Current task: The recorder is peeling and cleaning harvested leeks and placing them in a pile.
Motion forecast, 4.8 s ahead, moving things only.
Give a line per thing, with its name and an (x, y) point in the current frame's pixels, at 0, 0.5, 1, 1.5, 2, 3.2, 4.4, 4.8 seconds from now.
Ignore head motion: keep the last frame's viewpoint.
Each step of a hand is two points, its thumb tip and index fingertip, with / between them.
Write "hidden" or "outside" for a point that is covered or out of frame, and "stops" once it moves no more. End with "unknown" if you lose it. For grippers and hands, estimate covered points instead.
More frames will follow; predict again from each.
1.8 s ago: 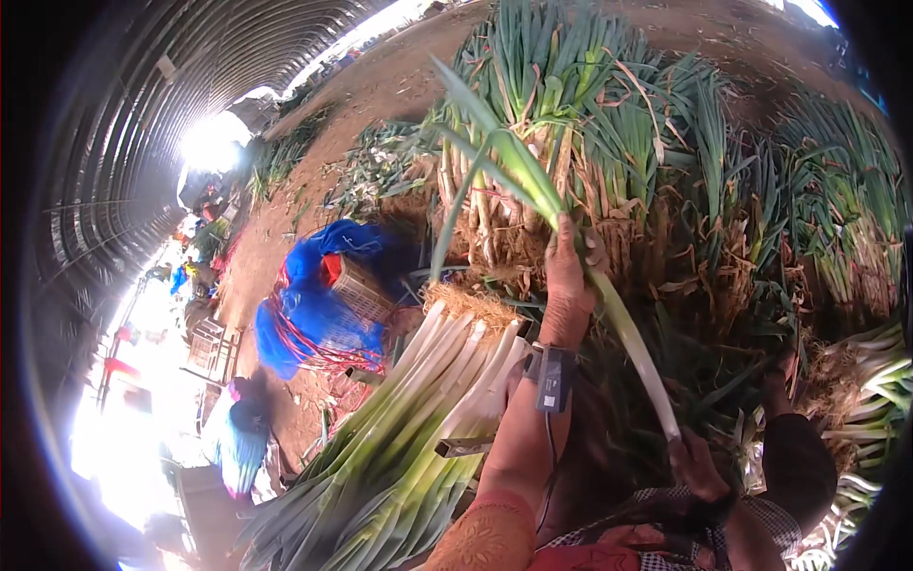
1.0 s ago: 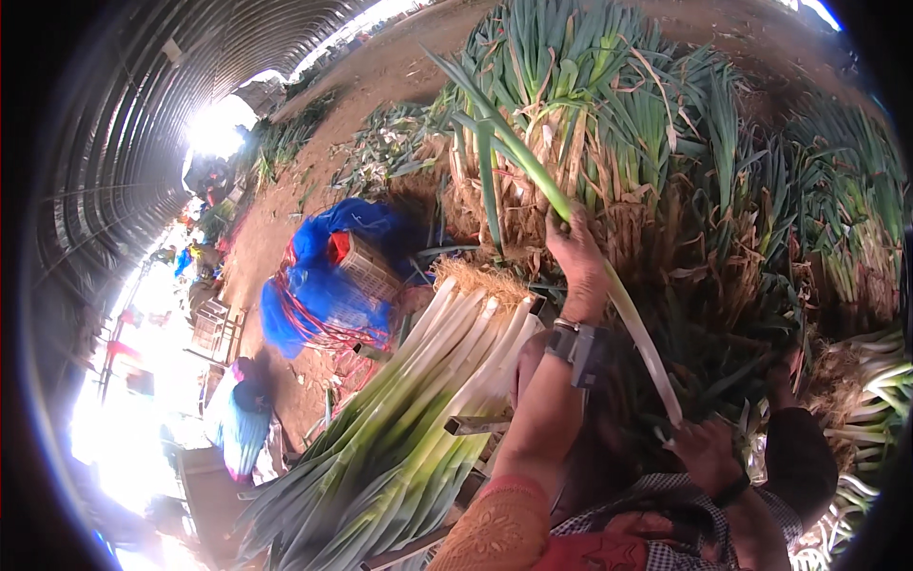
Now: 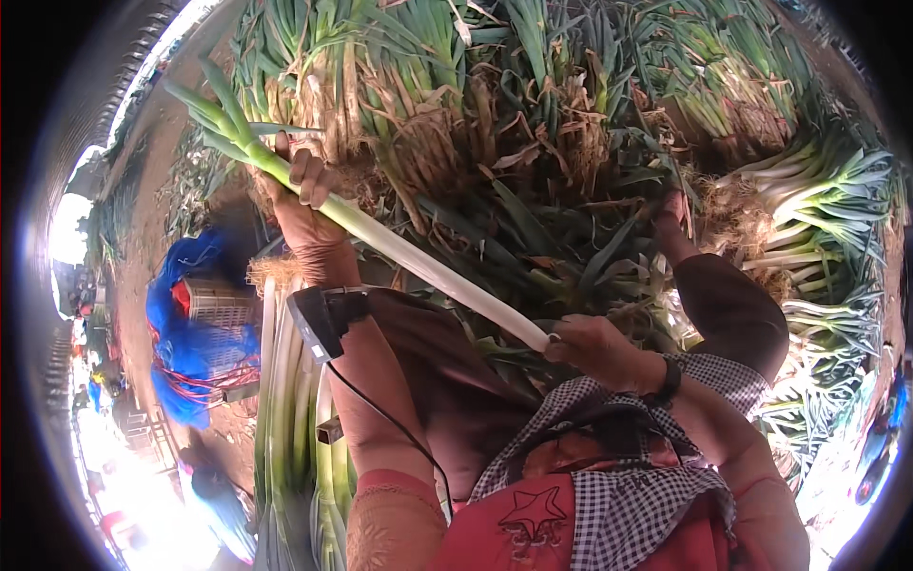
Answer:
slender leek: (349, 218) (347, 188) (359, 177) (363, 181) (378, 192) (169, 280) (313, 430) (322, 413)
left hand: (260, 171)/(285, 138) (282, 157)/(313, 124) (298, 156)/(315, 134) (322, 156)/(330, 146) (317, 164)/(320, 158) (107, 291)/(118, 262) (321, 478)/(304, 463) (345, 478)/(321, 453)
right hand: (551, 355)/(546, 346) (645, 318)/(638, 310) (476, 258)/(485, 235) (496, 285)/(491, 271) (507, 324)/(510, 312) (387, 239)/(365, 217) (321, 307)/(321, 306) (362, 323)/(351, 310)

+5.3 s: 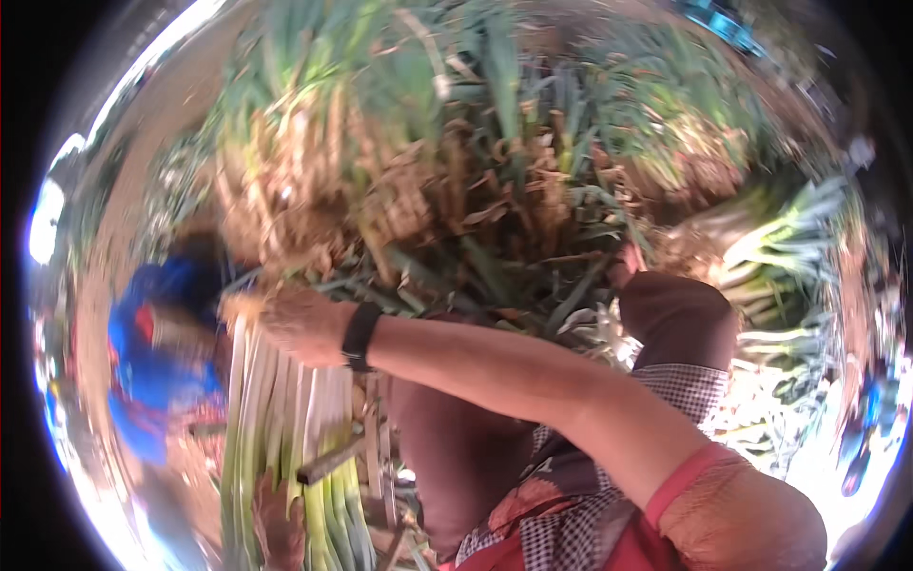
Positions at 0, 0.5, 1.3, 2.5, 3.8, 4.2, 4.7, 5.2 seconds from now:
thick leek with straight leaves: hidden (559, 181) (554, 213) (580, 133) (523, 125) (505, 142) (488, 162) (517, 151)
left hand: (301, 500)/(286, 472) (555, 248)/(565, 226) (534, 249)/(537, 241) (580, 152)/(589, 130) (503, 229)/(498, 210) (546, 171)/(500, 135) (578, 266)/(575, 263) (560, 188)/(539, 164)
right hand: (293, 336)/(287, 329) (537, 226)/(537, 232) (522, 285)/(516, 285) (538, 303)/(547, 306) (536, 330)/(528, 304) (530, 336)/(524, 324) (540, 324)/(543, 316) (570, 291)/(549, 296)

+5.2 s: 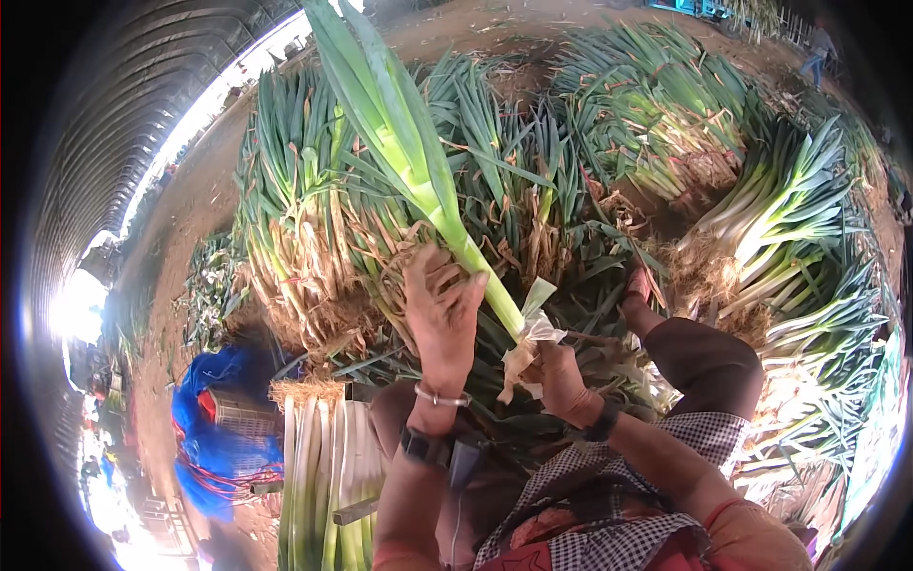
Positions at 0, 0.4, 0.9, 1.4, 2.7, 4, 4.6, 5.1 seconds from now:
thick leek with straight leaves: (454, 236) (424, 254) (458, 223) (468, 234) (449, 254) (390, 309) (367, 320) (331, 337)
left hand: (464, 272)/(450, 253) (416, 275)/(448, 234) (458, 292)/(461, 287) (495, 303)/(463, 245) (466, 369)/(472, 355) (331, 271)/(371, 254) (295, 284)/(329, 260) (255, 313)/(286, 293)
right hand: (532, 344)/(515, 352) (516, 419)/(502, 392) (517, 420)/(512, 403) (511, 407)/(509, 392) (515, 396)/(510, 383) (473, 400)/(459, 383) (506, 386)/(504, 378) (616, 425)/(615, 417)

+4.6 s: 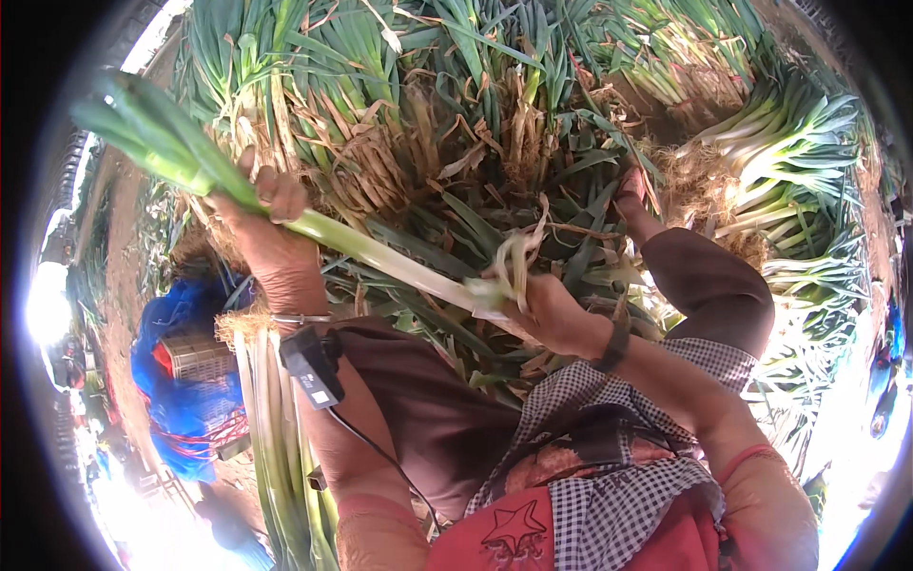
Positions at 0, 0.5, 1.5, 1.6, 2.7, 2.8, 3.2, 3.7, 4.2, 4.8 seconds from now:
thick leek with straight leaves: (314, 226) (268, 257) (313, 279) (314, 276) (283, 250) (279, 248) (274, 264) (182, 356) (305, 498) (311, 473)
left hand: (210, 192)/(258, 150) (165, 248)/(206, 208) (199, 248)/(240, 243) (200, 245)/(234, 243) (218, 236)/(239, 231) (223, 230)/(244, 223) (230, 233)/(241, 222) (139, 356)/(142, 338) (290, 565)/(296, 542) (334, 537)/(316, 521)
right hand: (502, 300)/(498, 289) (610, 340)/(608, 331) (444, 367)/(459, 359) (452, 348)/(457, 335) (503, 264)/(491, 237) (471, 265)/(458, 234) (587, 338)/(569, 320) (378, 322)/(353, 295) (276, 380)/(269, 385) (315, 373)/(304, 370)

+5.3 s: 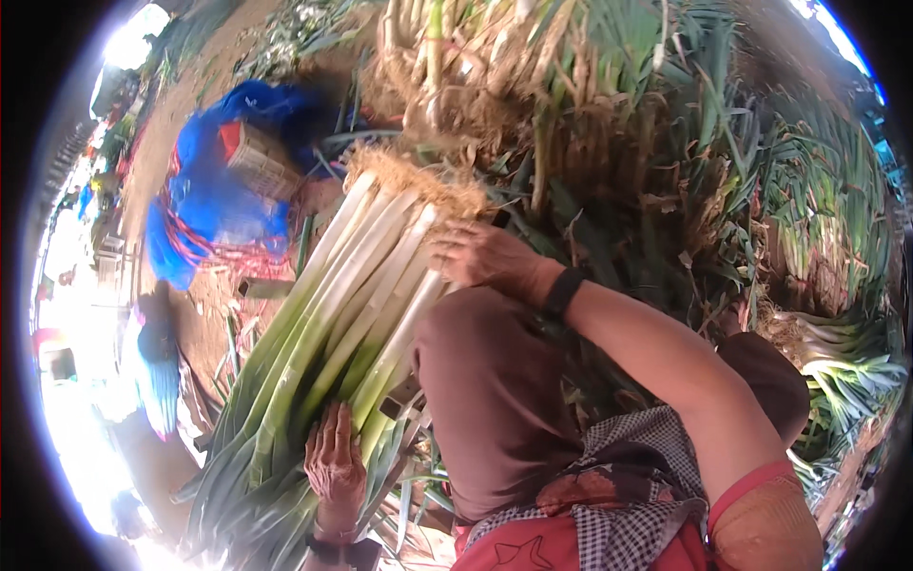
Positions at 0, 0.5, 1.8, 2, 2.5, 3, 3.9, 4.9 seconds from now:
leek with bent leaves: hidden (745, 211) (759, 257) (780, 263) (743, 218) (729, 221) (771, 220) (798, 239)
left hand: (354, 439)/(343, 404) (580, 329)/(590, 298) (704, 249)/(698, 241) (740, 236)/(731, 226) (740, 198)/(739, 193) (737, 199)/(734, 203) (704, 173)/(722, 174) (718, 442)/(723, 435)
right hand: (446, 289)/(434, 266) (623, 257)/(615, 255) (700, 277)/(693, 288) (691, 316)/(685, 322) (735, 245)/(715, 228) (711, 280)/(714, 263) (660, 363)/(655, 360) (699, 347)/(707, 345)

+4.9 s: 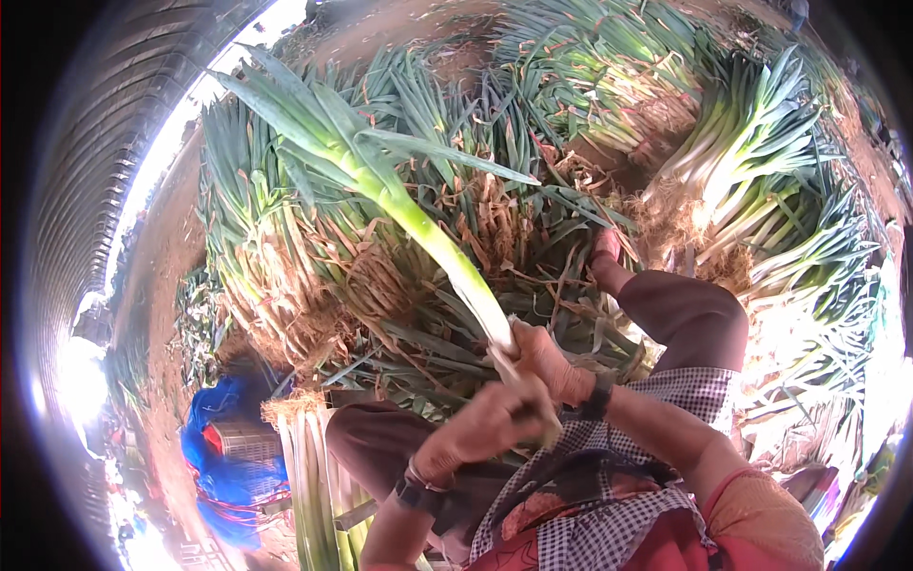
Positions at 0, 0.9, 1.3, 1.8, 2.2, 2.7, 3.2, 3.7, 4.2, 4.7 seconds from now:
leek with bent leaves: (425, 233) (368, 209) (356, 271) (409, 197) (391, 190) (374, 232) (345, 274) (334, 307) (326, 319) (335, 309)
left hand: (540, 415)/(538, 407) (400, 233)/(417, 231) (356, 297)/(390, 267) (424, 299)/(435, 290) (451, 339)/(440, 349) (381, 277)/(428, 230) (299, 244)/(333, 220) (292, 292)/(310, 270) (260, 305)/(293, 274) (283, 305)/(316, 274)
right hand: (490, 356)/(506, 342) (462, 385)/(453, 382) (487, 411)/(457, 398) (495, 383)/(490, 376) (493, 371)/(473, 356) (479, 383)/(480, 378) (436, 382)/(437, 357) (414, 339)/(405, 321) (482, 345)/(485, 349) (406, 341)/(397, 352)

